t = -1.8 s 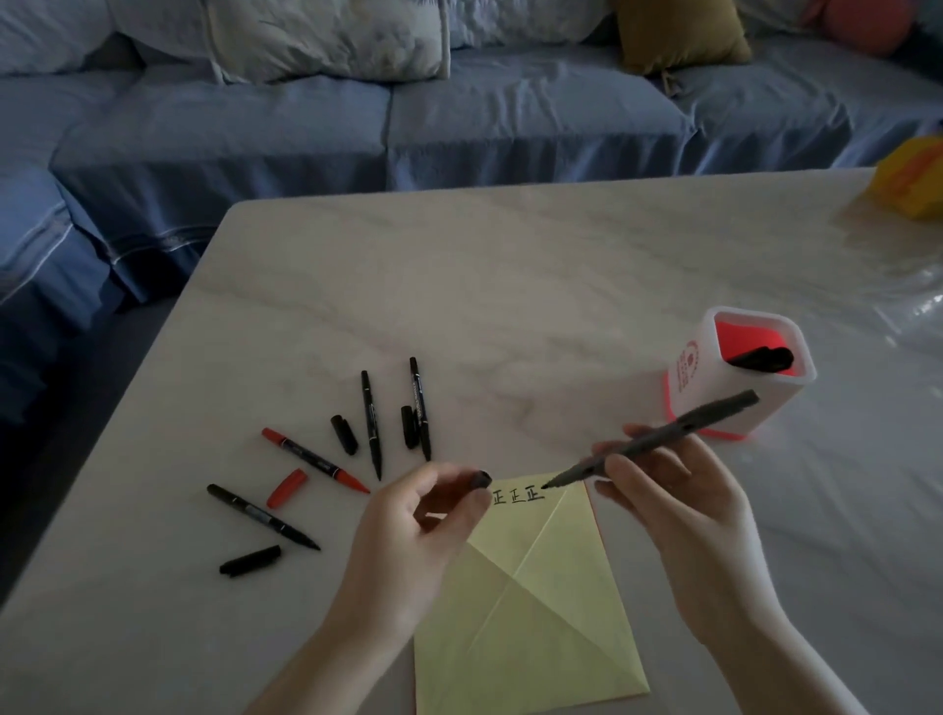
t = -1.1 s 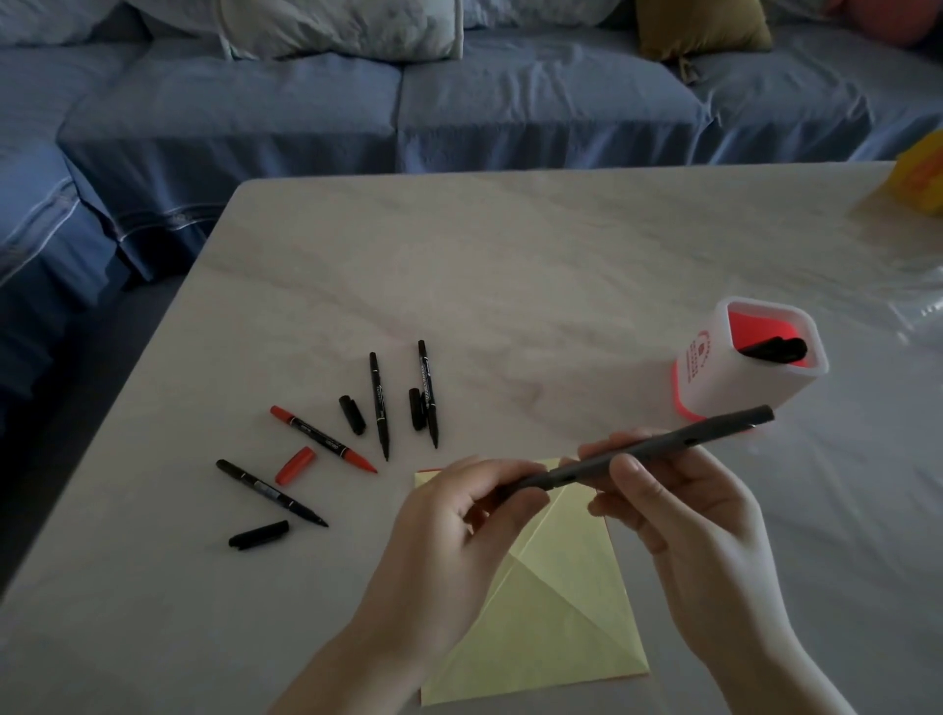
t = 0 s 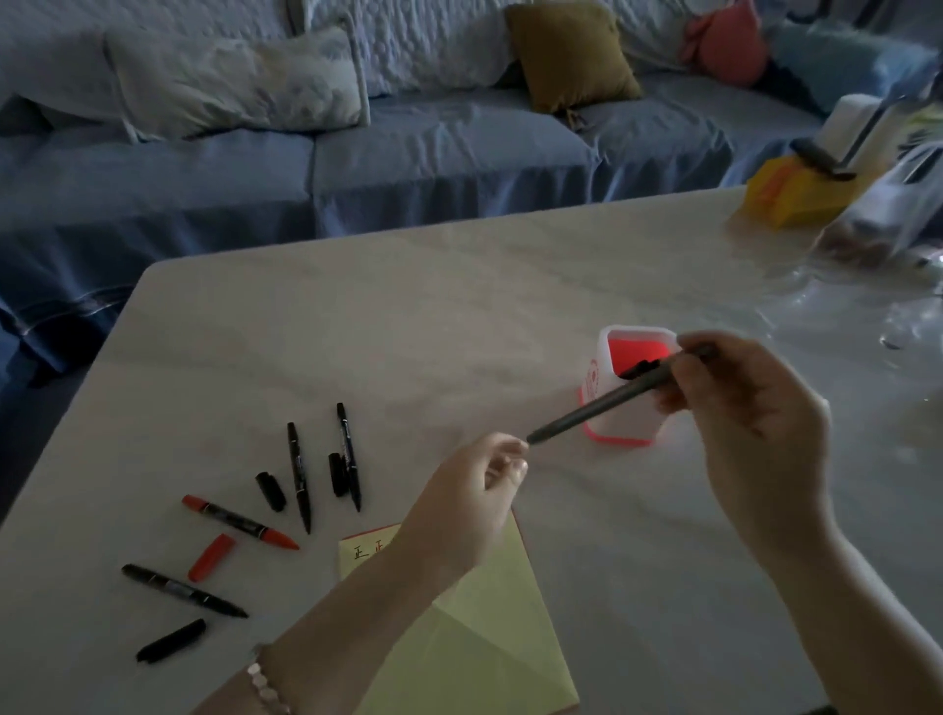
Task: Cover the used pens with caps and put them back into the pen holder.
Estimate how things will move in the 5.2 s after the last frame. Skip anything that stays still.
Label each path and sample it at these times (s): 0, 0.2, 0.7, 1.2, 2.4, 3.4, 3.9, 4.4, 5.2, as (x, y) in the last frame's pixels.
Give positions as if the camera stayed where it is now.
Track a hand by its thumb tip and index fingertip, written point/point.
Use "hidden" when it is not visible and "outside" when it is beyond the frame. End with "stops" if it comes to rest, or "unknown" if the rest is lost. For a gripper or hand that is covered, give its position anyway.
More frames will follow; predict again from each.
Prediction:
grey pen: (631, 389) (700, 321) (656, 342) (620, 359) stops
grey pen cap: (550, 431) (648, 339) hidden hidden hidden hidden hidden hidden hidden
black marker: (349, 456) (349, 456) (349, 456) (335, 449) (556, 446) (539, 539) (551, 516) (704, 317) (651, 375)
black marker cap: (337, 475) (337, 475) (337, 475) (337, 475) (423, 527) (470, 581) (490, 548) (660, 331) hidden
left hand: (523, 454)/(539, 457) (485, 457)/(497, 458) (403, 496)/(415, 495) (252, 544)/(262, 542) (435, 528)/(436, 519) (496, 569)/(489, 606) (521, 536)/(506, 564) (483, 455)/(499, 448) (341, 520)/(355, 521)
right hand: (684, 348)/(685, 334) (722, 308)/(710, 287) (588, 397)/(581, 373) (346, 451)/(349, 445) (543, 461)/(536, 447) (520, 583)/(502, 552) (517, 527)/(517, 532) (687, 312)/(674, 313) (456, 467)/(448, 464)

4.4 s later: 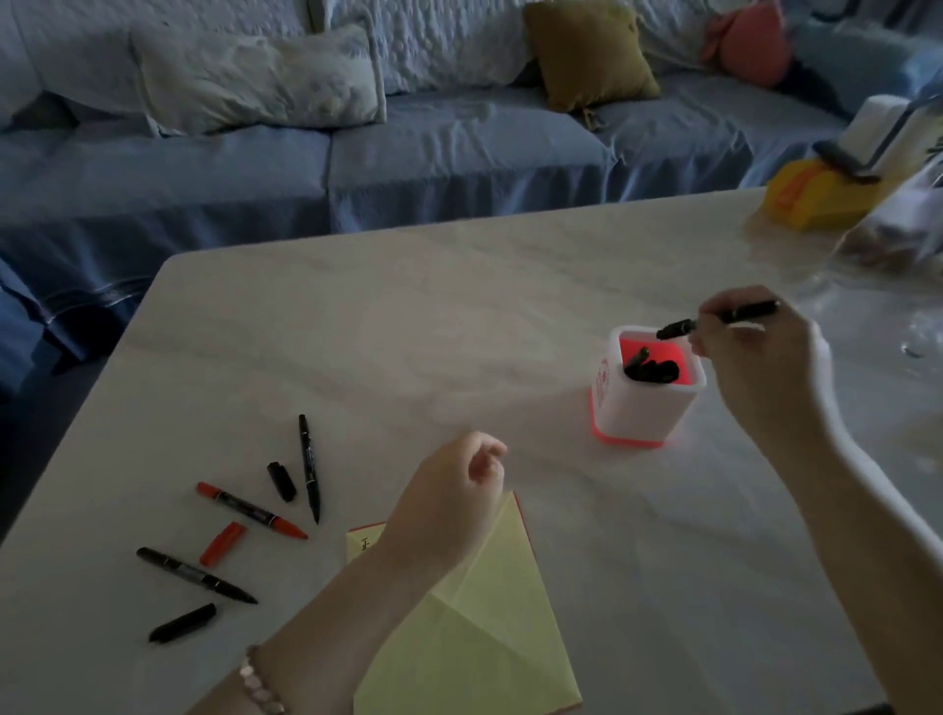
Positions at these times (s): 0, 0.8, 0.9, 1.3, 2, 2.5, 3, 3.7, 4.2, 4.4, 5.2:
black marker: (722, 317) (665, 378) stops
black marker: (309, 469) (309, 469) (309, 469) (307, 463) (446, 481) (524, 483) (539, 494) (504, 524) (549, 518) (573, 480) (657, 345)
black marker cap: (281, 481) (281, 481) (281, 481) (281, 481) (319, 471) (396, 534) (413, 549) (426, 564) (493, 546) (507, 508) hidden
left hand: (493, 451)/(510, 445) (352, 511)/(366, 512) (320, 522)/(331, 518) (206, 535)/(226, 534) (301, 477)/(317, 471) (409, 532)/(417, 520) (437, 548)/(437, 532) (451, 558)/(477, 548) (505, 556)/(493, 570) (533, 500)/(524, 519) (515, 493)/(531, 507)
right hand: (704, 312)/(691, 312) (467, 461)/(459, 459) (412, 482)/(404, 479) (285, 466)/(319, 457) (441, 500)/(427, 493) (494, 489)/(489, 487) (522, 507)/(514, 482) (478, 572)/(479, 529) (516, 533)/(516, 528) (548, 480)/(544, 484) (658, 334)/(653, 324)

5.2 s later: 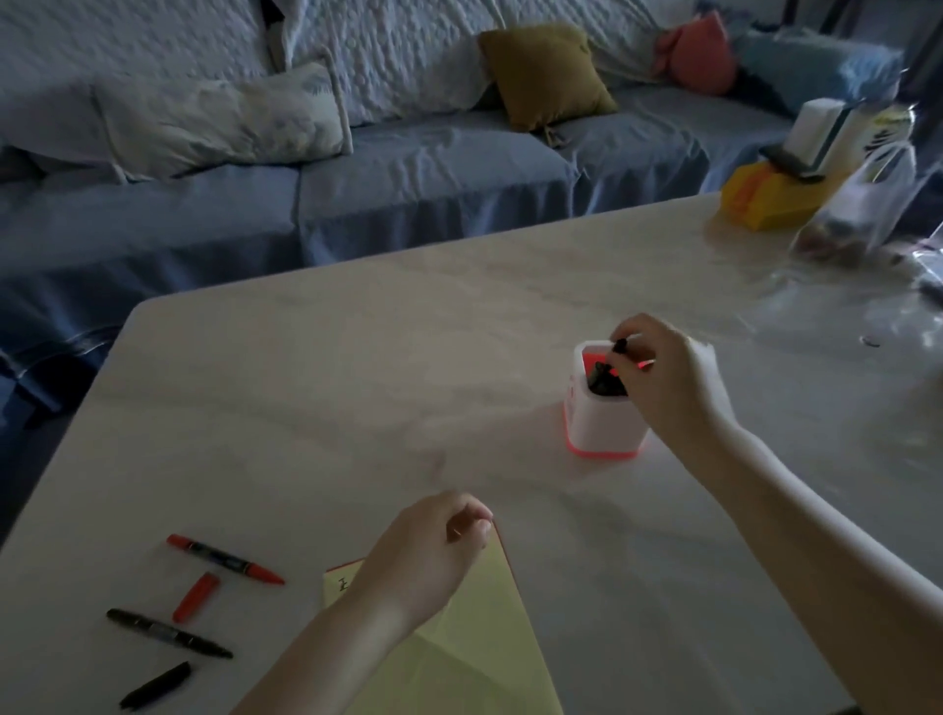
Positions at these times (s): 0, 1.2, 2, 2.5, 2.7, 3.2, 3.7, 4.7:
red marker: (225, 559) (247, 544) (485, 491) (491, 513) (483, 534) (476, 556) (498, 540) (630, 352)
red marker cap: (194, 599) (186, 601) (351, 551) (377, 573) (392, 576) (413, 574) (430, 553) hidden
left hand: (485, 518)/(500, 531) (161, 595)/(167, 605) (353, 556)/(355, 547) (393, 570)/(390, 560) (406, 571)/(415, 569) (435, 572)/(435, 607) (445, 559)/(446, 575) (476, 518)/(492, 523)
right hand: (614, 347)/(608, 337) (247, 561)/(257, 546) (453, 513)/(429, 513) (450, 518)/(443, 530) (444, 542)/(435, 548) (435, 585)/(450, 568) (456, 548)/(454, 559) (645, 339)/(638, 319)

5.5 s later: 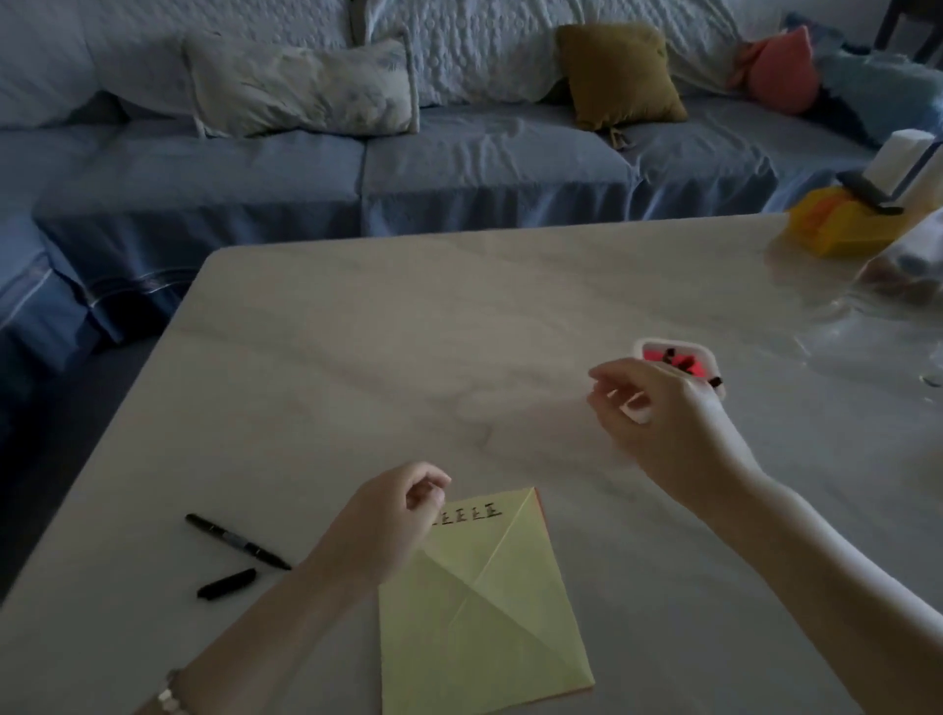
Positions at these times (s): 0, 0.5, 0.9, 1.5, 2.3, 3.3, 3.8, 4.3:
black marker: (237, 541) (237, 541) (267, 515) (551, 470) (541, 498) (619, 454) (784, 348) hidden
black marker cap: (227, 584) (220, 588) (176, 553) (430, 517) (457, 533) (545, 485) (743, 359) hidden
left hand: (442, 486)/(458, 486) (240, 584)/(230, 575) (210, 545)/(198, 544) (452, 512)/(457, 509) (478, 526)/(491, 526) (572, 479)/(564, 487) (707, 411)/(666, 342) (717, 408)/(656, 332)
right hand: (597, 391)/(589, 376) (263, 519)/(257, 514) (280, 517)/(287, 503) (545, 472)/(542, 458) (525, 511)/(515, 505) (619, 434)/(592, 449) (797, 329)/(777, 329) (705, 387)/(705, 360)

